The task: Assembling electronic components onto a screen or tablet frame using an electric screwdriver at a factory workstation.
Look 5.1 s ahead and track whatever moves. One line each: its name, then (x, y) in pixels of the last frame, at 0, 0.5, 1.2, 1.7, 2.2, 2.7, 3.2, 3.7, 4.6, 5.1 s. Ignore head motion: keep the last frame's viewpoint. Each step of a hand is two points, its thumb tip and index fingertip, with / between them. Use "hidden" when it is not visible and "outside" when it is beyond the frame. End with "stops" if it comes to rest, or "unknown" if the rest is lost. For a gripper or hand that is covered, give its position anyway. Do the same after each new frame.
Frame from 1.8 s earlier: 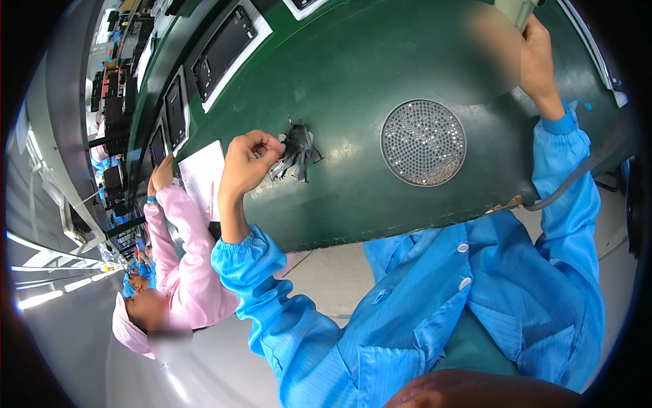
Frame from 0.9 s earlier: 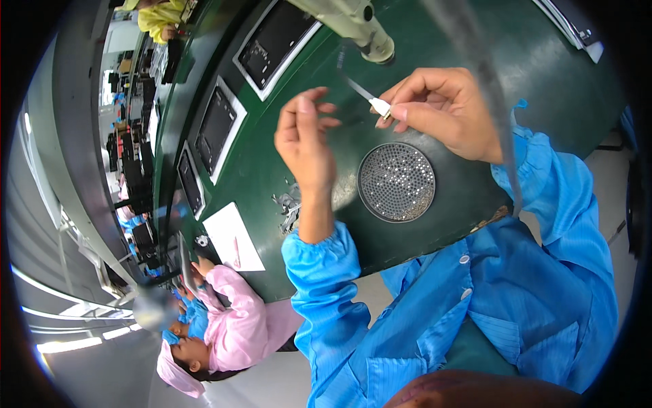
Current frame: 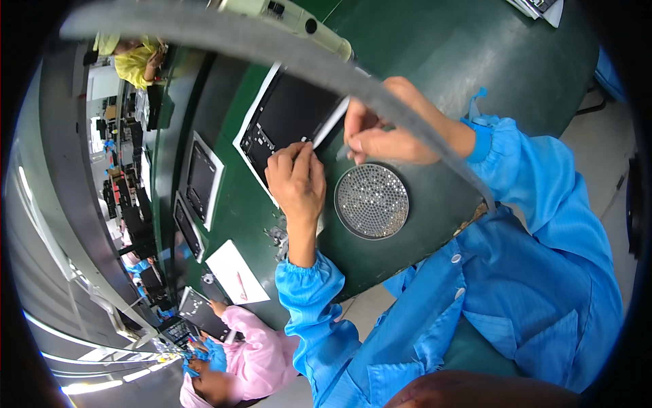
pale green electric screwdriver: (301, 26) (301, 26) (301, 26) (301, 26) (378, 67) (387, 83) (386, 95) (320, 87) (323, 92) (365, 76)
black tablet frame on white sheet: (290, 114) (304, 121) (293, 147) stops
gray flex cable with connector: (349, 149) (347, 133) (346, 123) (357, 114) (362, 110) (357, 113) (352, 116) (347, 119) (350, 118) (354, 112)
left hand: (315, 155)/(312, 143) (339, 153)/(333, 149) (342, 150)/(340, 138) (347, 146)/(351, 136) (354, 152)/(359, 140) (362, 157)/(367, 142) (346, 154)/(349, 144) (340, 161)/(345, 145) (342, 161)/(348, 144) (345, 156)/(349, 141)
right hand: (356, 146)/(354, 143) (336, 125)/(333, 118) (363, 129)/(356, 131) (324, 10)/outside (332, 155)/(315, 117) (337, 164)/(319, 124) (317, 168)/(296, 132) (287, 136)/(271, 107) (299, 149)/(278, 130) (320, 145)/(321, 145)

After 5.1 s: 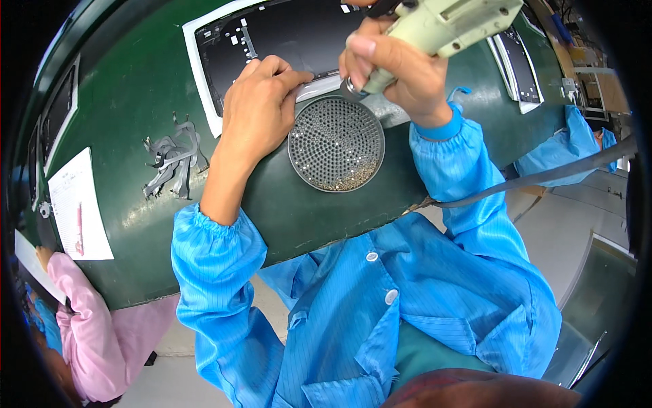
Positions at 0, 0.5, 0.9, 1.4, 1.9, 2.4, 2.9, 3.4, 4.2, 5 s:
pale green electric screwdriver: (438, 31) (390, 37) (386, 37) (354, 12) (352, 18) (350, 20) (327, 6) (430, 29) (383, 22) (416, 14)
black tablet frame on white sheet: (285, 39) (285, 39) (285, 39) (285, 39) (285, 39) (285, 39) (285, 39) (296, 45) outside outside
gray flex cable with connector: (310, 63) hidden hidden hidden hidden hidden hidden (262, 72) hidden hidden
left hand: (293, 90)/(307, 78) (292, 92)/(303, 81) (292, 90)/(299, 79) (287, 93)/(291, 76) (288, 95)/(293, 80) (288, 94)/(291, 79) (283, 95)/(287, 83) (209, 83)/(187, 104) (127, 83)/(113, 80) (167, 156)/(161, 148)
right hand: (358, 39)/(345, 43) (319, 57)/(311, 24) (314, 62)/(311, 27) (290, 26)/outside (289, 31)/(291, 2) (284, 40)/(282, 12) (275, 42)/(277, 12) (418, 35)/(424, 7) (424, 47)/(439, 17) (433, 16)/outside

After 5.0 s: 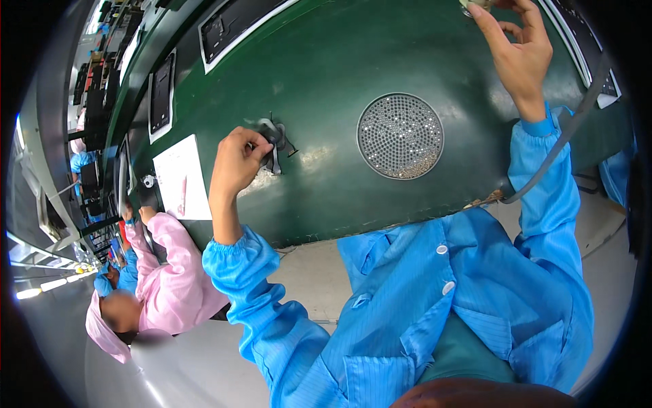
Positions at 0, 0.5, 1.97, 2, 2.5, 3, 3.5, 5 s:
pale green electric screwdriver: (477, 5) outside stops
black tablet frame on white sheet: hidden hidden outside outside outside (373, 21) (360, 28) (360, 28)
gray flex cable with connector: (267, 138) (322, 98) (413, 105) (412, 102) (436, 61) (402, 29) (372, 33) (377, 35)
left hand: (266, 149)/(260, 143) (280, 86)/(277, 97) outside outside (350, 21)/(352, 12) (361, 89)/(371, 80) (374, 73)/(365, 64) (376, 73)/(389, 62)
right hand: (476, 11)/outside (402, 101)/(405, 92) (426, 97)/(425, 96) (426, 95)/(425, 95) (451, 75)/(453, 72) (413, 35)/(410, 32) (401, 60)/(401, 57) (418, 62)/(410, 54)

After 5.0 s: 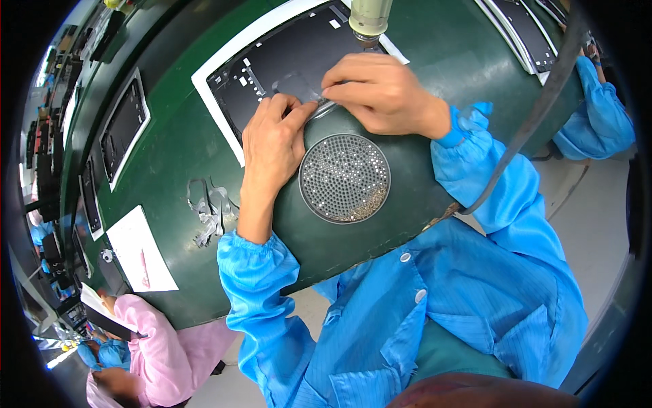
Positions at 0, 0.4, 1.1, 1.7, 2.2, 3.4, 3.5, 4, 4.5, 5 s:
pale green electric screwdriver: (370, 18) (378, 16) (401, 54) (394, 61) (377, 27) (372, 40) (440, 48) (401, 71) (395, 72) (407, 72)
gray flex cable with connector: (295, 80) (303, 88) hidden hidden (310, 99) (308, 99) (308, 99) hidden hidden hidden
left hand: (302, 120)/(313, 106) (311, 121)/(323, 106) (316, 124)/(328, 107) (318, 126)/(321, 119) (313, 127)/(327, 110) (314, 128)/(326, 112) (314, 128)/(326, 111) (314, 124)/(325, 110) (315, 124)/(320, 111) (316, 127)/(314, 112)
right hand: (344, 102)/(333, 96) outside (325, 110)/(310, 69) (321, 129)/(319, 106) (304, 64)/(301, 23) (303, 83)/(290, 49) (331, 112)/(307, 68) (323, 151)/(313, 112) (324, 153)/(325, 136) (327, 157)/(316, 119)

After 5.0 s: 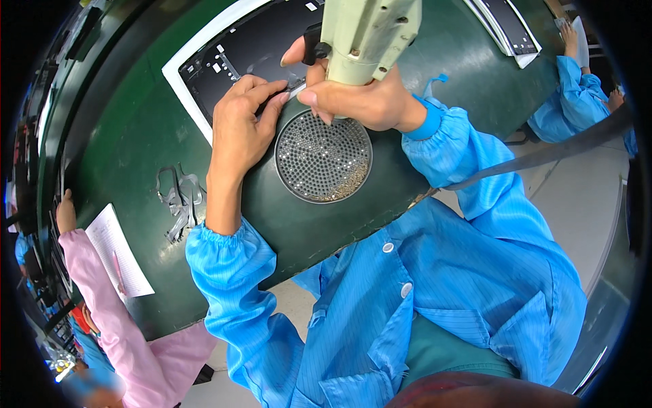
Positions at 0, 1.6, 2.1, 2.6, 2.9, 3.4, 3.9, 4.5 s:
pale green electric screwdriver: (367, 39) (298, 29) (292, 11) (431, 1) (439, 0) outside (407, 5) outside
black tablet frame on white sheet: (255, 49) (255, 49) (255, 49) (269, 61) (255, 64) (118, 94) stops
gray flex cable with connector: hidden hidden hidden hidden hidden hidden (173, 190) (229, 127)
left hand: (285, 99)/(283, 86) (291, 104)/(289, 93) (290, 103)/(287, 93) (214, 122)/(190, 137) (184, 112)/(180, 125) (89, 119)/(66, 131) (177, 200)/(165, 204) (242, 112)/(238, 129)
right hand: (301, 98)/(290, 67) (253, 60)/(244, 35) (253, 53)/(243, 29) (386, 14)/outside (395, 16)/outside (381, 27)/outside (374, 21)/outside (338, 96)/(346, 68)

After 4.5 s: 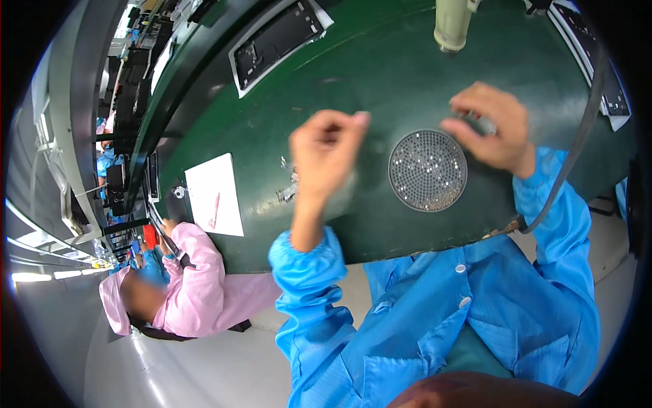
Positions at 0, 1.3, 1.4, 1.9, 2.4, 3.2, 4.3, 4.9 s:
pale green electric screwdriver: (453, 24) (453, 24) (453, 24) (453, 24) (453, 24) (453, 24) (473, 41) (454, 99)
black tablet frame on white sheet: hidden outside outside (388, 51) (389, 75) stops
gray flex cable with connector: (351, 128) (437, 104) (434, 87) (426, 92) (394, 73) (398, 81) (403, 96) hidden
left hand: (365, 118)/(359, 130) outside (398, 8)/(391, 7) (375, 107)/(375, 95) (402, 114)/(396, 105) (403, 114)/(411, 103) (403, 121)/(409, 112) (406, 125)/(412, 118)
right hand: (447, 125)/(456, 102) (452, 156)/(454, 139) (454, 154)/(456, 137) (446, 149)/(445, 132) (420, 90)/(418, 86) (434, 106)/(425, 101) (447, 16)/outside (404, 120)/(396, 83)

